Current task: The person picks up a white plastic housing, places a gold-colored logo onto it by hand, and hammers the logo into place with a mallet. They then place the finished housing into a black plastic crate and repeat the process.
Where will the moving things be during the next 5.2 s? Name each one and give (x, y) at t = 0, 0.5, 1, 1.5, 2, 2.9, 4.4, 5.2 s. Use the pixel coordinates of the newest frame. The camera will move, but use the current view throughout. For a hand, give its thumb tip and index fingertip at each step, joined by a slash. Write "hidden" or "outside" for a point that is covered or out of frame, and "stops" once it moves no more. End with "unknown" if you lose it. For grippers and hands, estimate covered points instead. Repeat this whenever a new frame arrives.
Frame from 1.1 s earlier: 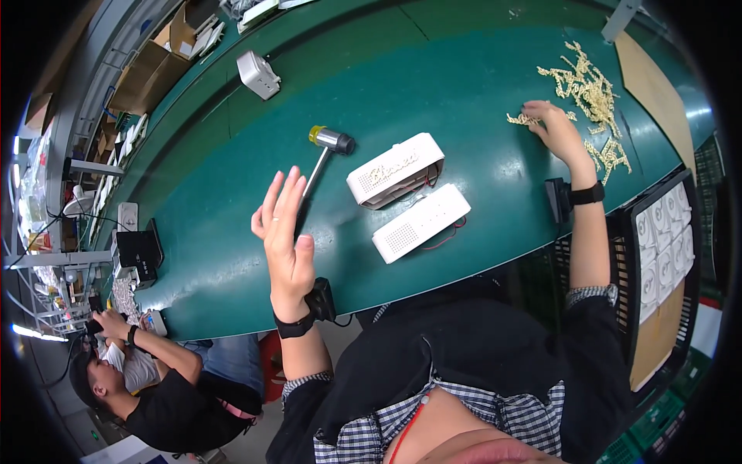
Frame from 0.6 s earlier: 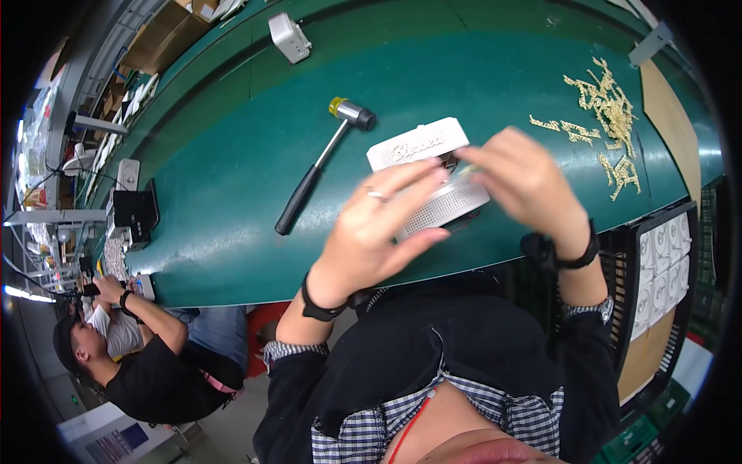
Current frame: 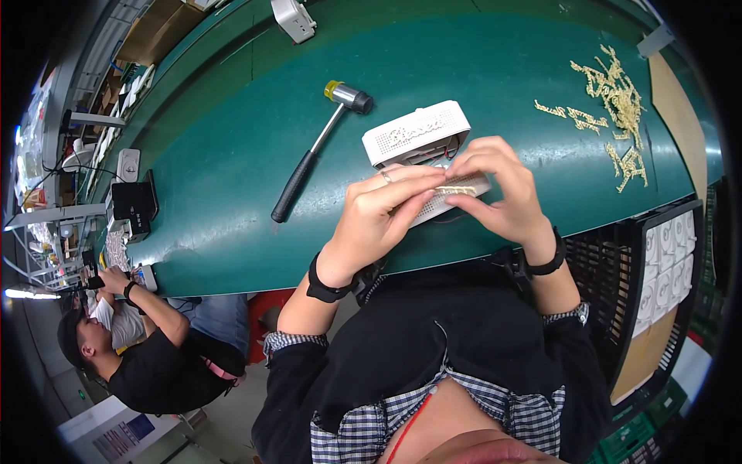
white plastic housing: (441, 200) (447, 192) (426, 193) (421, 188) (421, 188) (421, 188) (402, 141) (405, 148)
white plastic housing: (416, 135) (416, 135) (416, 135) (416, 135) (403, 82) (399, 88) (396, 96) (396, 96)
mallet with yellow and black head: (321, 142) (321, 142) (321, 142) (326, 146) (284, 141) (326, 121) (254, 172) (312, 193)
gold script logo: (456, 190) (448, 193) (427, 190) (423, 185) (423, 185) (423, 185) (402, 135) (403, 142)
left hand: (429, 194)/(440, 180) (427, 210)/(441, 197) (379, 210)/(363, 162) (322, 170)/(312, 167) (286, 179)/(299, 188) (317, 167)/(311, 178) (279, 254)/(293, 253) (308, 260)/(309, 267)
right hand: (457, 191)/(463, 168) (480, 197)/(475, 167) (473, 206)/(458, 188) (468, 120)/(457, 72) (447, 95)/(446, 66) (438, 111)/(435, 69) (441, 187)/(442, 141) (438, 176)/(437, 136)

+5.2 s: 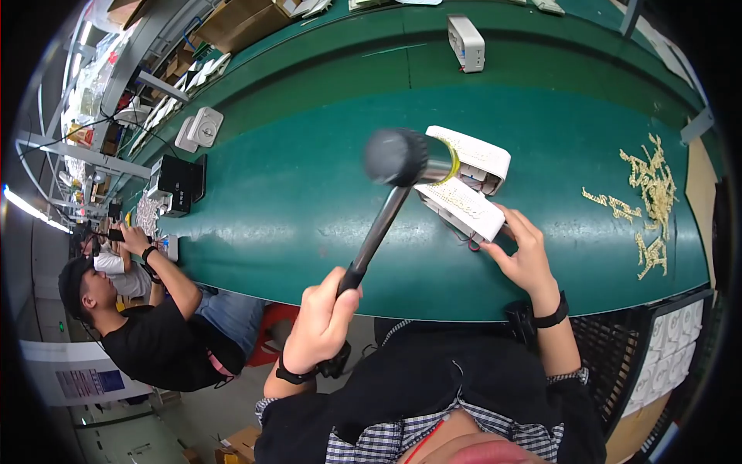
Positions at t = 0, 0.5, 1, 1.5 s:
white plastic housing: (461, 209) (467, 219) (474, 242) (663, 422)
mallet with yellow and black head: (377, 232) (400, 244) (344, 200) (343, 203)
gold script logo: (463, 204) (471, 218) (469, 251) hidden
left hand: (357, 290)/(354, 296) (381, 301)/(375, 304) (332, 234)/(323, 241) (345, 235)/(325, 228)
right hand: (484, 241)/(492, 205) (483, 245)/(490, 208) (504, 274)/(504, 240) unknown

